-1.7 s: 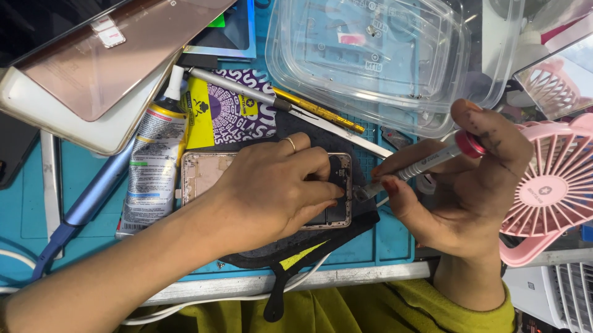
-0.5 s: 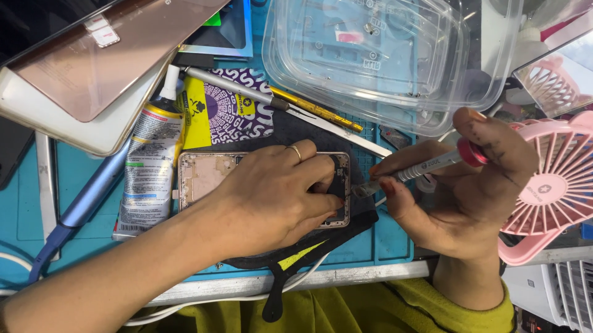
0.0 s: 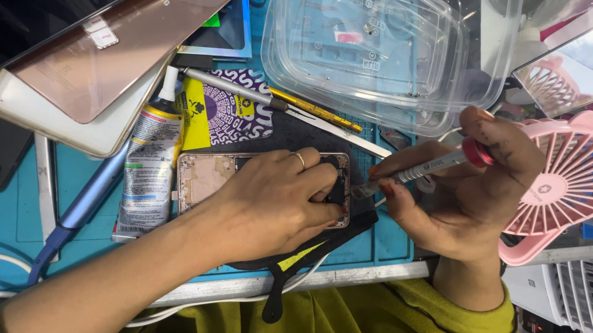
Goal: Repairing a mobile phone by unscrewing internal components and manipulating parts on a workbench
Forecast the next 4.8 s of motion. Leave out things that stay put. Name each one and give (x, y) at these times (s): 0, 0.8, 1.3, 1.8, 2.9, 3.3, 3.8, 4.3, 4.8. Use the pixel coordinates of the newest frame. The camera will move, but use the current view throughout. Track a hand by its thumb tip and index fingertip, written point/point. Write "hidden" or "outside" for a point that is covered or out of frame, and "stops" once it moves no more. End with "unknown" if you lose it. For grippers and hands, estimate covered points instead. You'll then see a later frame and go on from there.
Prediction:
silver screwdriver with red cap: (426, 168) (422, 171) (427, 176) (427, 177) (417, 179) (414, 169) (419, 175) (401, 193) (388, 203)
left hand: (339, 222)/(328, 217) (341, 221)/(325, 214) (340, 213)/(335, 210) (336, 213)/(328, 212) (337, 213)/(326, 210) (337, 213)/(331, 209) (337, 213)/(329, 208) (336, 214)/(319, 209) (326, 212)/(315, 207)
right hand: (385, 190)/(477, 131) (383, 189)/(470, 137) (385, 196)/(477, 147) (384, 193)/(475, 144) (378, 192)/(464, 145) (379, 189)/(453, 133) (380, 188)/(462, 140) (367, 212)/(423, 180) (369, 223)/(414, 197)

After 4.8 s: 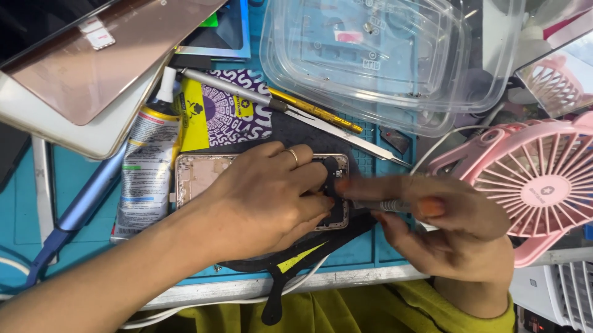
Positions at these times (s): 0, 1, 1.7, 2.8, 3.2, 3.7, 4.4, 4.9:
silver screwdriver with red cap: (391, 205) (391, 200) (393, 200) (533, 146) (501, 123) (487, 117) (491, 116) (460, 136)
clear plastic container: (391, 48) (391, 48) (391, 48) (425, 54) (423, 53) (423, 52) (423, 52) (424, 45)
left hand: (328, 213)/(317, 208) (329, 211)/(325, 206) (328, 208)/(325, 203) (329, 89)/(324, 82) (324, 89)/(324, 82) (323, 87)/(320, 85) (328, 95)/(322, 86) (348, 119)/(329, 90)
right hand: (371, 225)/(418, 200) (368, 223)/(417, 204) (363, 220)/(417, 194) (552, 140)/(555, 135) (518, 114)/(560, 143) (487, 108)/(519, 132) (497, 112)/(548, 139) (473, 131)/(546, 152)

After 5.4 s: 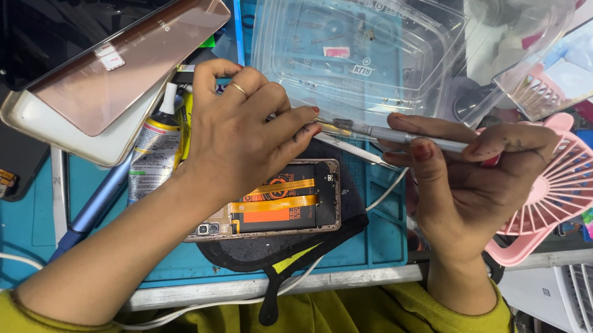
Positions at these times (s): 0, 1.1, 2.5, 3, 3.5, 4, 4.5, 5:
silver screwdriver with red cap: (412, 140) (408, 141) (406, 144) (396, 203) (382, 210) (380, 209) (359, 228) (362, 241)
left hand: (320, 114)/(311, 109) (309, 110)/(303, 112) (315, 119)/(313, 96) (315, 120)/(310, 106) (314, 117)/(308, 107) stops
right hand: (422, 138)/(482, 152) (422, 140)/(480, 154) (427, 140)/(485, 156) (403, 193)/(446, 185) (385, 201)/(423, 197) (385, 203)/(420, 201) (350, 237)/(381, 249) (348, 248)/(367, 248)

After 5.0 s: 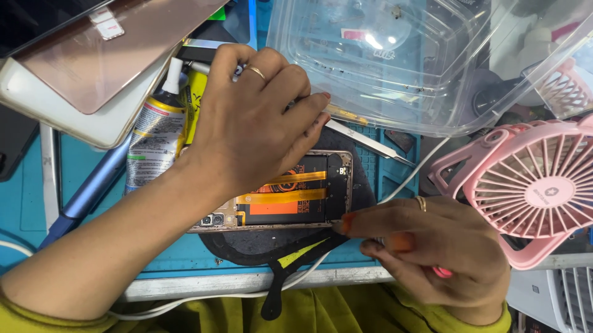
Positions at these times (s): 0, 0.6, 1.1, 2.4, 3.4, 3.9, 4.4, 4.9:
silver screwdriver with red cap: (380, 244) (371, 242) (368, 231) (380, 231) (482, 112) (476, 110) (507, 110) (436, 123)
clear plastic container: (410, 48) (410, 49) (411, 48) (431, 30) (428, 31) (423, 33) stops
left hand: (330, 106)/(322, 98) (332, 106)/(323, 98) (333, 107)/(321, 99) (316, 100)/(323, 101) (320, 98)/(318, 104) (318, 97)/(317, 102) (329, 114)/(325, 98) (339, 112)/(331, 83)
right hand: (364, 252)/(386, 252) (353, 252)/(390, 251) (346, 260)/(400, 248) (373, 238)/(380, 229) (501, 121)/(522, 137) (500, 121)/(520, 131) (529, 119)/(576, 142) (476, 127)/(521, 135)

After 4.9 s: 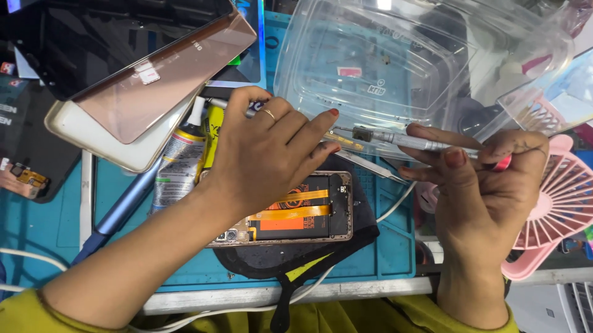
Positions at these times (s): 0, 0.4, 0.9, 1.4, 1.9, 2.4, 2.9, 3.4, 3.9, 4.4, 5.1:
silver screwdriver with red cap: (422, 144) (419, 146) (420, 149) (419, 149) (423, 225) (412, 215) (415, 215) (415, 216) (400, 246) (390, 244) (381, 240)
clear plastic container: (403, 72) (406, 72) (405, 73) (405, 73) (395, 89) (394, 89) (394, 89) (392, 88) (392, 88) (395, 81) (404, 70)
left hand: (340, 137)/(332, 113) (330, 129)/(332, 120) (329, 132)/(335, 121) (329, 128)/(336, 117) (328, 121)/(333, 106) (321, 123)/(333, 109) (319, 122)/(332, 111) (318, 122)/(330, 112) (324, 125)/(330, 112) (326, 130)/(331, 109) (307, 122)/(333, 106)
right hand: (454, 148)/(490, 153) (451, 149)/(491, 157) (450, 152)/(490, 159) (454, 154)/(494, 161) (435, 214)/(466, 218) (424, 207)/(451, 206) (426, 207)/(454, 208) (426, 215)/(454, 218) (384, 259)/(398, 260) (379, 260)/(409, 256) (388, 267)/(401, 241)

